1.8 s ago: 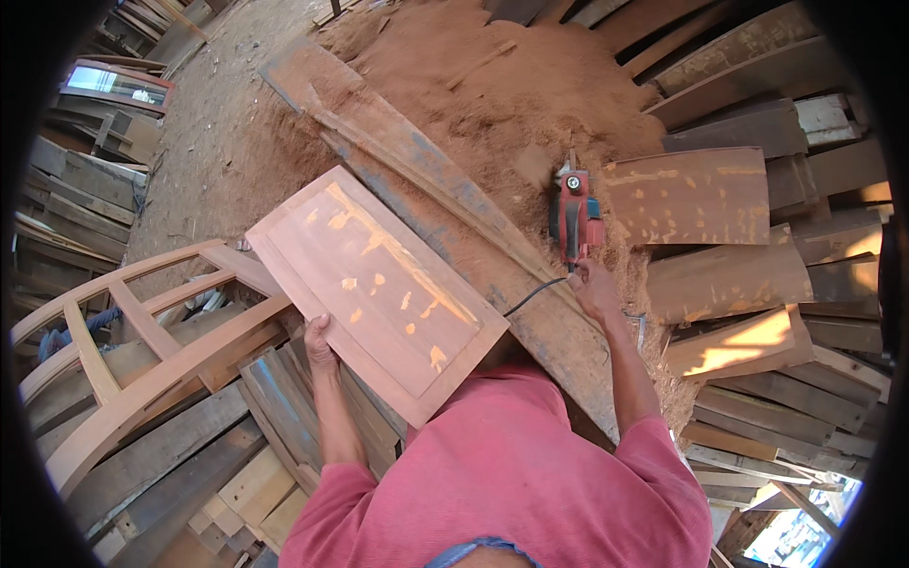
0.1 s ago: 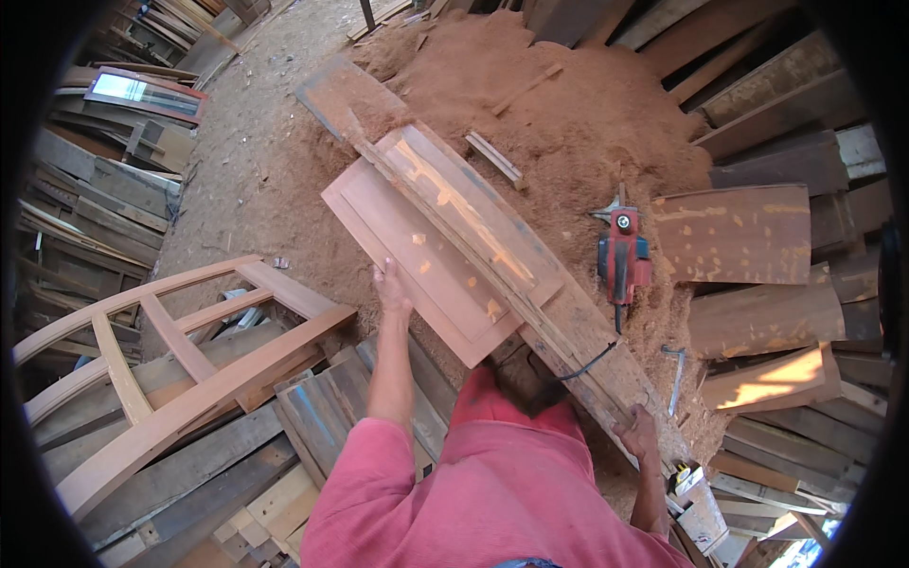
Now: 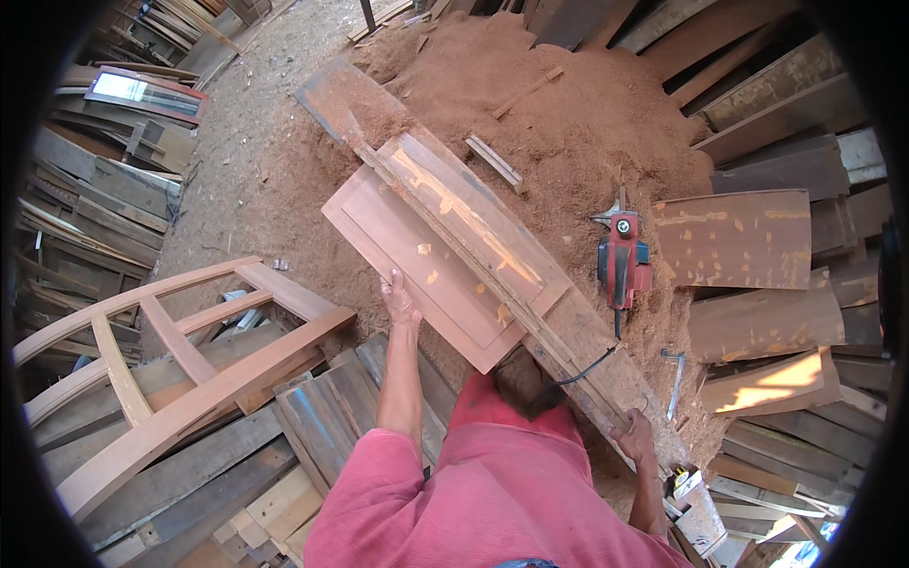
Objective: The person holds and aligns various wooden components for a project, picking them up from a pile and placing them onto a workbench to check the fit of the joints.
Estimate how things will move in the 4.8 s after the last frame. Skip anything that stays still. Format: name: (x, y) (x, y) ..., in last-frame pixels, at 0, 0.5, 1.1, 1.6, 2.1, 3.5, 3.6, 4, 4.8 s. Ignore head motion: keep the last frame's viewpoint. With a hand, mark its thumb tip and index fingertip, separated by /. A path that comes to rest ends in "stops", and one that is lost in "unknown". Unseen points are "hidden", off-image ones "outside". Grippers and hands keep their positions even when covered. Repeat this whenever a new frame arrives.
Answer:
wooden panel with yellow filler patches: (445, 251) (441, 244) (437, 248) (447, 246) (443, 247) (447, 229) stops
red electric hand planer: (622, 263) (622, 263) (622, 263) (622, 263) (622, 263) (593, 313) (552, 348) (485, 378) (475, 344)
long thin wooden strip: (511, 300) (508, 299) (514, 324) (513, 314) (536, 255) stops
left hand: (397, 267)/(389, 259) (390, 258)/(380, 251) (436, 293)/(434, 290) (446, 292)/(439, 285) (454, 317)/(456, 314) (496, 364)/(500, 370) (491, 380)/(491, 382) (498, 406)/(465, 389) (488, 370)/(454, 355)
right hand: (609, 433)/(624, 418) (604, 427)/(620, 410) (565, 386)/(586, 373) (575, 374)/(605, 349) (627, 332)/(637, 326) (626, 304)/(622, 300) (596, 332)/(587, 329) (504, 392)/(504, 382) (487, 379)/(493, 370)

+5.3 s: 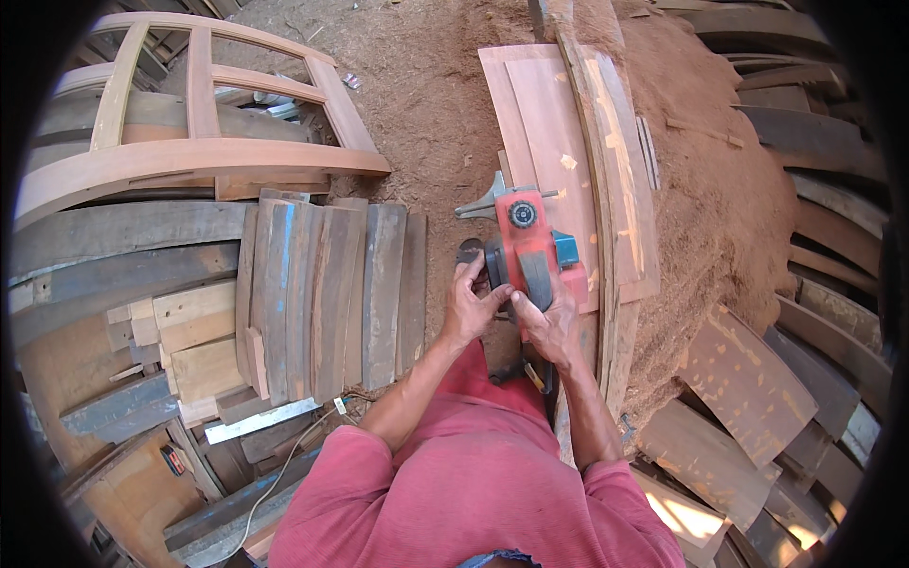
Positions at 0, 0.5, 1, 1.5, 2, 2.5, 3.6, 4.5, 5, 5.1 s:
red electric hand planer: (530, 253) (523, 212) (514, 174) (505, 141) (492, 95) (424, 67) (697, 352) (702, 346) (631, 311) (636, 313)
left hand: (512, 288)/(488, 252) (509, 248)/(486, 214) (499, 208)/(478, 181) (490, 173)/(471, 150) (475, 119)/(459, 105) (398, 99)/(392, 88) (528, 279)/(528, 278) (547, 310)/(543, 313) (541, 324)/(536, 329) (531, 324)/(527, 330)
right hand: (516, 294)/(527, 287) (508, 247)/(517, 237) (497, 200)/(509, 199) (487, 159)/(502, 157) (471, 100)/(489, 104) (401, 82)/(420, 80) (703, 355)/(700, 356) (717, 372)/(718, 358) (668, 351)/(661, 345) (674, 352)/(667, 341)

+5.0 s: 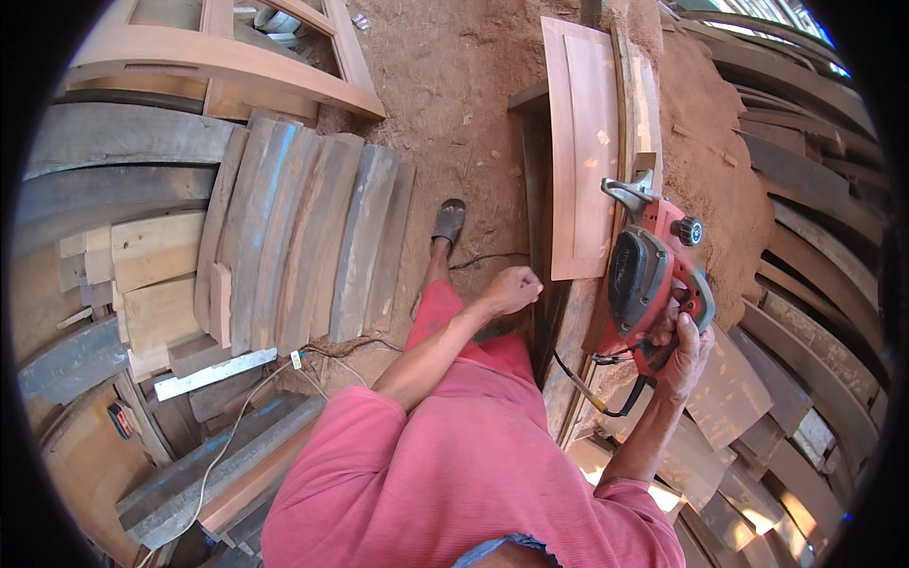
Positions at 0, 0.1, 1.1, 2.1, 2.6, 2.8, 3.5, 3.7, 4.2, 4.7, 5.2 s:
wooden panel with yellow filler patches: (599, 146) (599, 146) (591, 155) (587, 155) (577, 155) (572, 150) (528, 180) (526, 171) (631, 125) (650, 123) (699, 112)
red electric hand planer: (652, 277) (655, 280) (636, 319) (642, 324) stops
long thin wooden strip: (625, 163) (625, 163) (625, 163) (613, 266) (609, 274) (600, 270) (590, 228) (607, 225) (628, 179) stops
left hand: (539, 285)/(532, 290) (529, 284)/(521, 290) (552, 159)/(543, 154) (556, 125)/(550, 121) (541, 117)/(534, 115) (537, 109)/(535, 113) (472, 158)/(469, 150) (468, 151)/(467, 141) (621, 166)/(605, 153) (608, 19)/(597, 10) outside
right hand: (685, 315)/(674, 311) (689, 317)/(678, 308) (625, 333)/(634, 326) (565, 338)/(589, 336) (541, 395)/(588, 397) (530, 386)/(582, 386) (569, 394)/(586, 393) (613, 346)/(624, 344) (595, 261)/(621, 225) (630, 275)/(644, 240) (654, 300)/(676, 258)

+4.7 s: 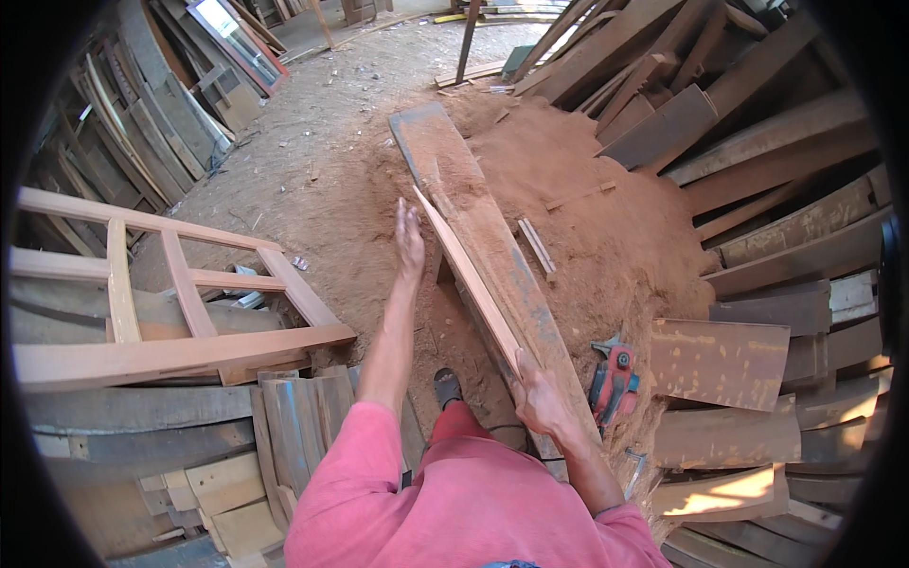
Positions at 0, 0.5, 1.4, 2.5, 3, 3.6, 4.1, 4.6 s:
wooden panel with yellow filler patches: (469, 277) (474, 255) (461, 237) (618, 323) (588, 313) (574, 335) (547, 328) (546, 322)
short grooved wooden block: (537, 246) (537, 246) (537, 246) (681, 307) (612, 366) (583, 379) (555, 388) (568, 375)
left hand: (411, 211)/(409, 199) (397, 136)/(414, 159) (297, 156)/(343, 187) (615, 271)/(572, 271) (584, 225)/(554, 242) (571, 228)/(548, 241) (469, 160)/(483, 191) (502, 185)/(509, 156)
right hand: (522, 386)/(523, 353) (545, 393)/(544, 353) (540, 280)/(557, 266) (690, 334)/(648, 307) (595, 400)/(614, 366) (567, 405)/(586, 385) (548, 409)/(562, 388) (557, 403)/(575, 383)

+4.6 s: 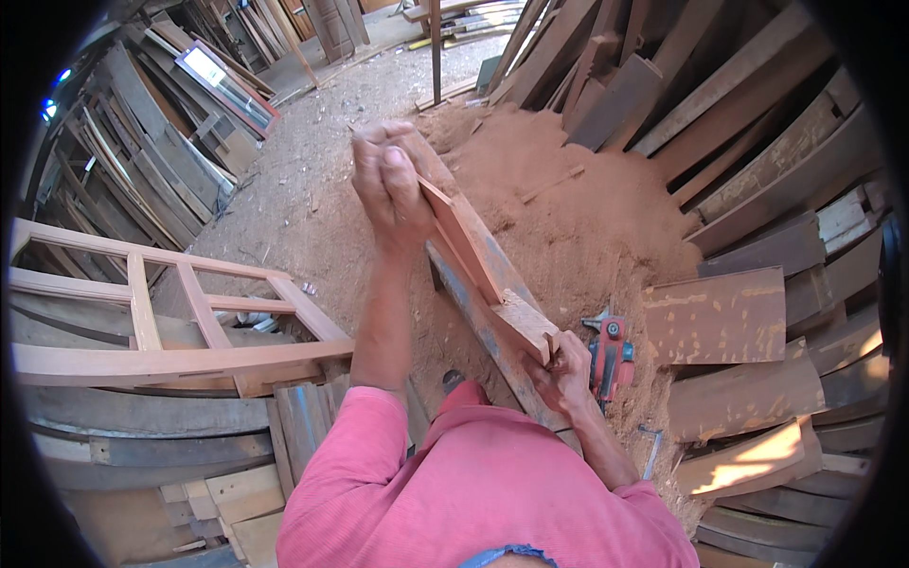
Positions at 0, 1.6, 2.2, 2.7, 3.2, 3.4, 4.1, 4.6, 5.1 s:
wooden panel with yellow filler patches: (454, 248) (534, 295) (556, 302) (550, 277) (460, 252) (442, 255) (409, 247) (400, 266) (400, 302)
short grooved wooden block: (525, 325) (669, 343) (666, 328) (650, 294) (632, 345) (604, 341) (586, 357) (569, 340) (564, 344)
left hand: (389, 149)/(402, 133) (493, 227)/(483, 231) (550, 253)/(529, 247) (516, 190)/(504, 205) (366, 141)/(393, 156) (348, 139)/(380, 156) (325, 147)/(357, 160) (321, 174)/(346, 177) (322, 208)/(349, 205)
right hand: (525, 358)/(538, 336) (674, 397)/(698, 344) (665, 384)/(696, 327) (654, 351)/(690, 318) (631, 355)/(637, 318) (603, 350)/(605, 319) (585, 363)/(588, 332) (570, 351)/(572, 323) (568, 351)/(571, 325)

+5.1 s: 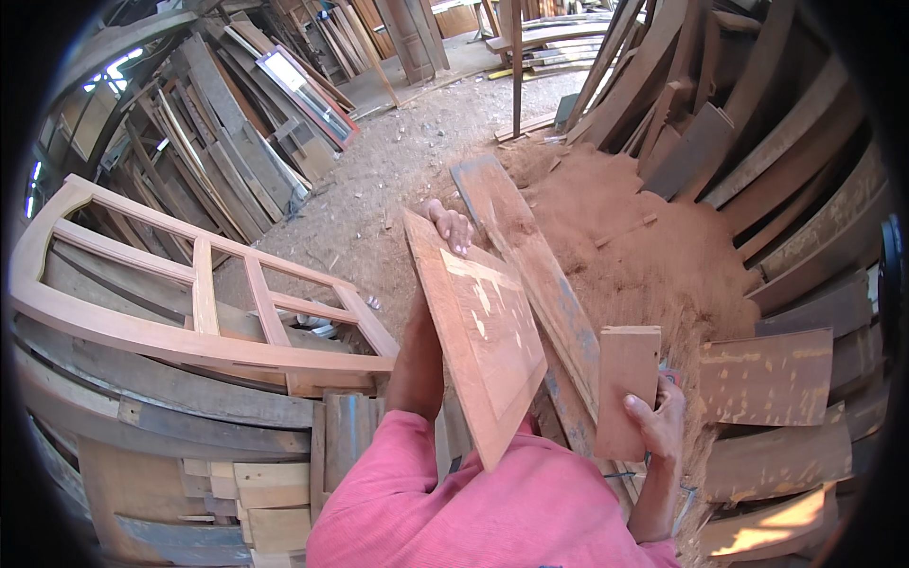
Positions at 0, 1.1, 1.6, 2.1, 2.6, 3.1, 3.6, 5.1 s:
wooden panel with yellow filler patches: (480, 334) (602, 350) (605, 354) (591, 322) (480, 334) (462, 347) (469, 363) (435, 427)
short grooved wooden block: (628, 392) (702, 420) (695, 387) (747, 411) (648, 362) (616, 335) stops
left hand: (415, 233)/(441, 234) (556, 258)/(550, 274) (582, 268)/(575, 281) (518, 209)/(532, 231) (397, 234)/(433, 242) (391, 264)/(416, 248) (370, 286)/(404, 268) (363, 472)/(362, 453)
right hand: (629, 399)/(634, 375) (697, 472)/(734, 423) (691, 440)/(727, 400) (726, 454)/(768, 404) (654, 353)/(652, 356) (577, 368)/(572, 380) (543, 368)/(519, 369) (596, 413)/(614, 389)

